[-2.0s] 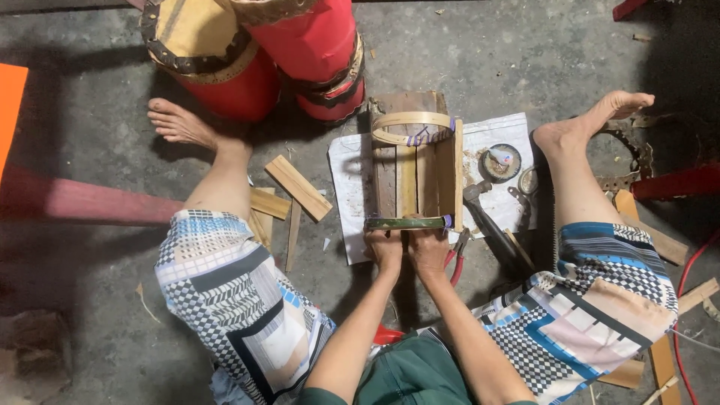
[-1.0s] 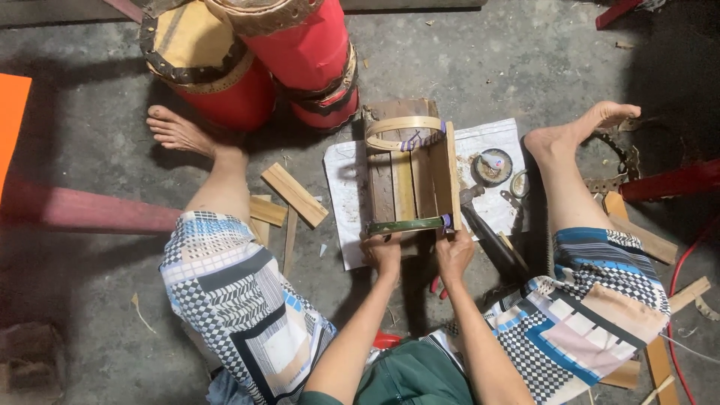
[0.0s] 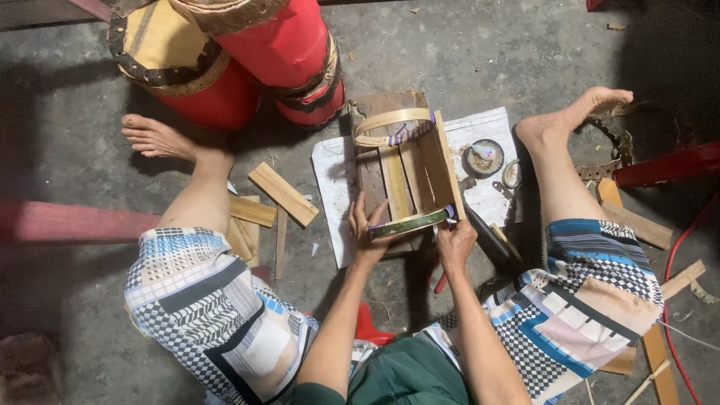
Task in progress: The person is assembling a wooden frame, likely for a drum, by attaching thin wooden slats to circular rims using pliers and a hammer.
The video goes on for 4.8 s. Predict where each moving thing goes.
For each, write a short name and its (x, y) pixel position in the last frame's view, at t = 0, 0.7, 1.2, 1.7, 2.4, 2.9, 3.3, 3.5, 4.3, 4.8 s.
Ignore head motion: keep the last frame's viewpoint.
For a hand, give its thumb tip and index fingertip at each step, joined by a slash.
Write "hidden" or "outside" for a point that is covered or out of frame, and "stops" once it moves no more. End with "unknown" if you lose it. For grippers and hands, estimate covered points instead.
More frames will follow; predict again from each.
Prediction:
left hand: (404, 231)/(387, 202) (401, 228)/(396, 210) (400, 225)/(397, 208) (401, 223)/(394, 205) (399, 228)/(377, 194) (403, 223)/(379, 192) (404, 223)/(380, 193) (405, 223)/(377, 192) (404, 228)/(367, 192) (402, 225)/(368, 191)
right hand: (449, 226)/(451, 227) (450, 226)/(452, 223) (448, 225)/(451, 224) (439, 228)/(442, 220) (490, 171)/(491, 169) (488, 162)/(489, 161) (489, 159)/(491, 162) (488, 158)/(490, 159) (489, 155)/(490, 154) (472, 215)/(478, 209)

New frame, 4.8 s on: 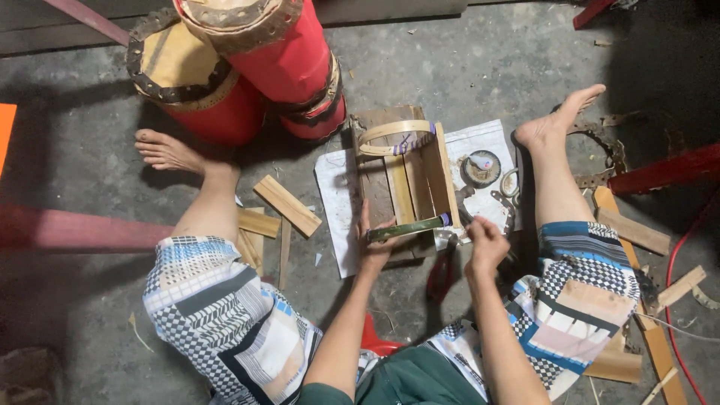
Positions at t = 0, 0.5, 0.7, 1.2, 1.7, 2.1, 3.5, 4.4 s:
left hand: (403, 234)/(369, 201) (403, 231)/(374, 203) (403, 233)/(377, 204) (402, 233)/(378, 203) (398, 234)/(369, 202) (403, 231)/(386, 205) (400, 236)/(399, 221) (397, 233)/(397, 226)
right hand: (471, 223)/(477, 217) (416, 235)/(414, 234) (417, 234)/(415, 230) (419, 235)/(418, 240) (418, 234)/(418, 241) (418, 234)/(417, 239) (408, 233)/(407, 229) (409, 229)/(409, 233)

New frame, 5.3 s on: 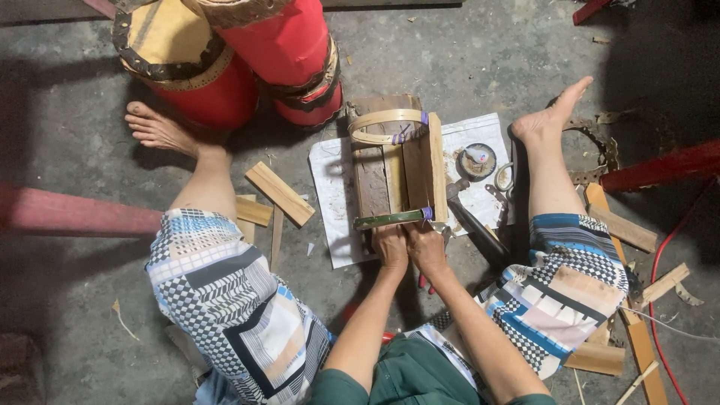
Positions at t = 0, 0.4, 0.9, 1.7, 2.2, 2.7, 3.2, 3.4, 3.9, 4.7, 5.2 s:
red-handled pliers: (438, 259) (438, 259) (440, 257) (417, 249) (416, 239) (414, 238) (416, 234) (412, 239) stops
right hand: (412, 233)/(405, 228) (470, 242)/(474, 239) (434, 246)/(434, 256) (415, 267)/(425, 243) (415, 253)/(426, 236) (415, 248)/(425, 242) (418, 246)/(428, 238) (417, 254)/(425, 242) (419, 245)/(430, 237) (415, 250)/(422, 245) (415, 254)/(423, 246)

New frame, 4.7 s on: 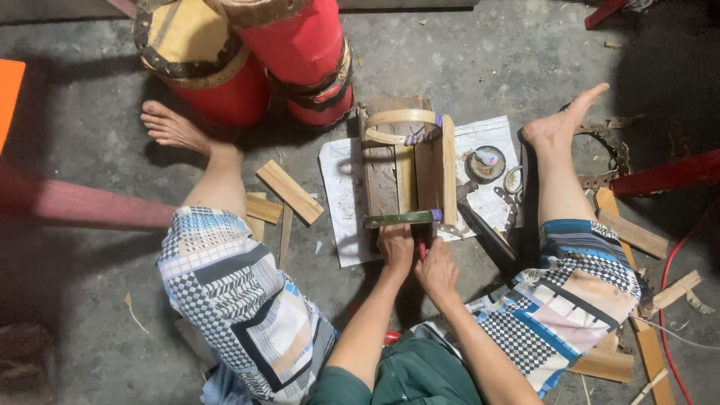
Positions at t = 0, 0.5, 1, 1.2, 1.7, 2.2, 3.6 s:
left hand: (407, 224)/(405, 225) (410, 228)/(411, 224) (402, 231)/(411, 215) (400, 232)/(410, 216) (406, 220)/(410, 220) (407, 237)/(410, 221) (405, 239)/(409, 224)
right hand: (423, 254)/(431, 250) (423, 258)/(432, 251) (426, 255)/(439, 238) (421, 259)/(434, 248) (424, 263)/(436, 249) (420, 268)/(435, 253) (414, 267)/(431, 251)

